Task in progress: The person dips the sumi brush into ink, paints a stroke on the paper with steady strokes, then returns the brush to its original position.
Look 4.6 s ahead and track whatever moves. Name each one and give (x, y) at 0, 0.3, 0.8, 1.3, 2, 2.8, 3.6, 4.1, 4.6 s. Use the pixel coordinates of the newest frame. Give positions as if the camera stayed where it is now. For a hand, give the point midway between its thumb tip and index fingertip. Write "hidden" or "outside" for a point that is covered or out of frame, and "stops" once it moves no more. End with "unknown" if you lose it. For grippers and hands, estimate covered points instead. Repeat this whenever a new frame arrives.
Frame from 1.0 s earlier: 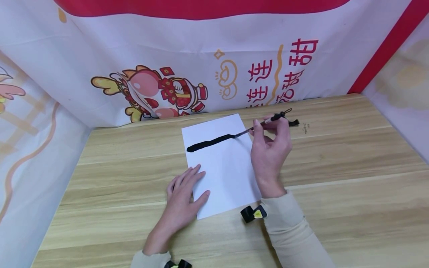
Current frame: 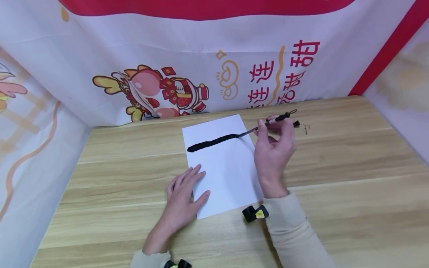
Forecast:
calligraphy brush with brown handle: (265, 124) (264, 125) (264, 126) (264, 126) (265, 126) (267, 125) (292, 115) (307, 109) (317, 109)
right hand: (261, 119) (261, 120) (261, 120) (263, 120) (264, 119) (266, 119) (290, 109) (305, 100) (316, 101)

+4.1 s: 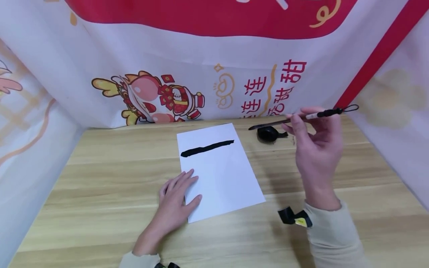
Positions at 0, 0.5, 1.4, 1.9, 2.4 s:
calligraphy brush with brown handle: (295, 119) (304, 120) (296, 150) (291, 163) (284, 168)
right hand: (293, 112) (302, 113) (293, 154) (287, 168) (281, 175)

